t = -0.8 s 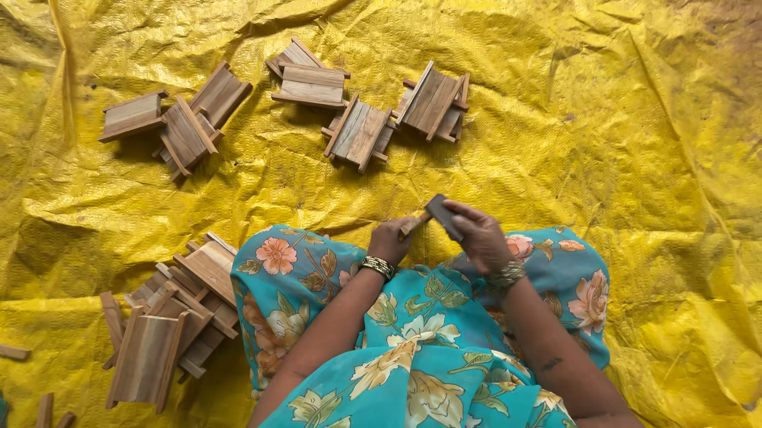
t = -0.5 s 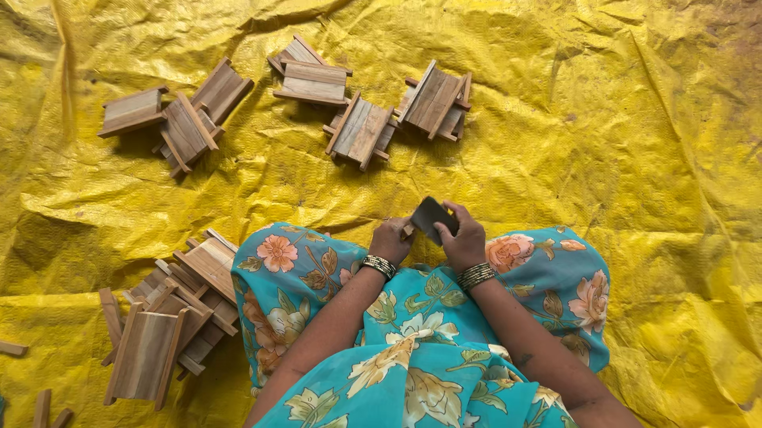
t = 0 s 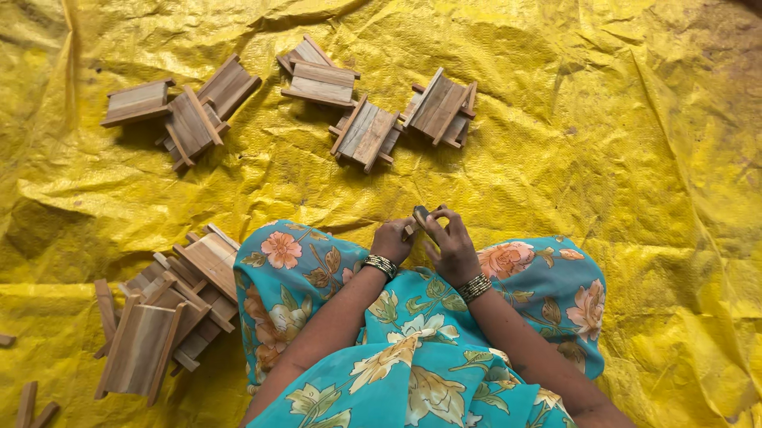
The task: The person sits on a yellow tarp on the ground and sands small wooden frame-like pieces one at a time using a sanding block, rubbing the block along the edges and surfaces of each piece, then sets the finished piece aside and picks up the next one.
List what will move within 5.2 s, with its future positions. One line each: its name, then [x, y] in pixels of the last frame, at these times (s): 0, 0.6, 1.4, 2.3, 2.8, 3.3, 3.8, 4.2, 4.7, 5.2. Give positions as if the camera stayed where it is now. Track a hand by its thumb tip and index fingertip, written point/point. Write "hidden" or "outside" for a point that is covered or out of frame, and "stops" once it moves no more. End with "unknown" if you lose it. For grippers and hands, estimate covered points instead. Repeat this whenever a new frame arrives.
small wooden panel with side rails: [412, 227] [417, 220] [417, 223] [418, 224] [419, 224] [413, 221] [416, 226] [408, 224] [409, 223] [406, 205]
dark sanding block: [424, 220] [424, 223] [409, 237] [409, 234] [409, 235] [423, 215] [432, 205] [416, 220] [425, 210] [471, 212]
left hand: [415, 232]/[416, 221] [413, 233]/[410, 226] [409, 237]/[407, 228] [412, 236]/[407, 229] [412, 234]/[408, 227] [410, 233]/[411, 219] [411, 236]/[409, 225] [410, 233]/[406, 225] [408, 234]/[405, 227] [396, 211]/[392, 212]
right hand: [428, 241]/[429, 220] [426, 233]/[433, 233] [420, 233]/[429, 231] [422, 236]/[431, 237] [421, 236]/[426, 229] [422, 228]/[435, 225] [426, 223]/[438, 222] [422, 231]/[430, 220] [419, 231]/[430, 230] [462, 219]/[467, 212]

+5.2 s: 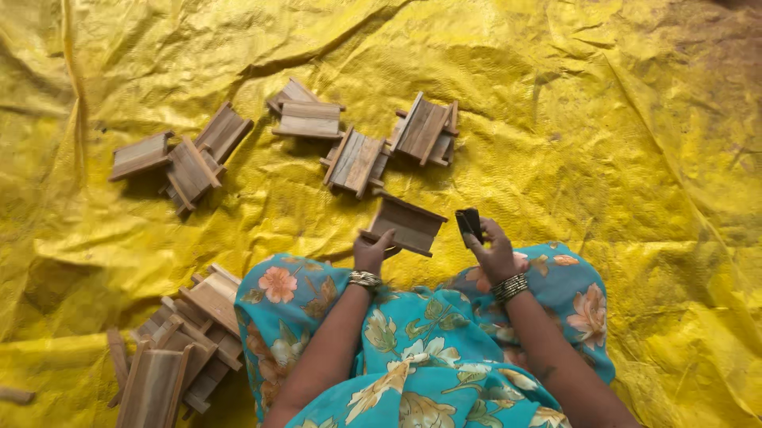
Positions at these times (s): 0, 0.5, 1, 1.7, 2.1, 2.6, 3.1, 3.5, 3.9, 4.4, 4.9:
small wooden panel with side rails: [405, 225] [408, 227] [413, 242] [420, 243] [416, 241] [416, 241] [421, 242] [416, 242] [414, 236] [415, 233] [413, 240]
dark sanding block: [469, 225] [442, 236] [438, 246] [406, 253] [416, 233] [422, 244] [405, 253] [433, 223] [421, 236] [423, 223] [417, 233]
left hand: [396, 232]/[392, 233] [389, 230]/[385, 232] [418, 254]/[417, 235] [418, 257]/[415, 245] [417, 251]/[410, 245] [422, 253]/[414, 242] [420, 251]/[415, 247] [420, 252]/[414, 240] stops
right hand: [461, 233]/[465, 225] [440, 244]/[439, 245] [447, 253]/[445, 256] [423, 249]/[427, 228] [423, 249]/[421, 237] [425, 245]/[432, 241] [428, 247]/[430, 229] [427, 237]/[435, 239] [425, 241]/[433, 241] [423, 238]/[433, 239] [427, 242]/[426, 240]

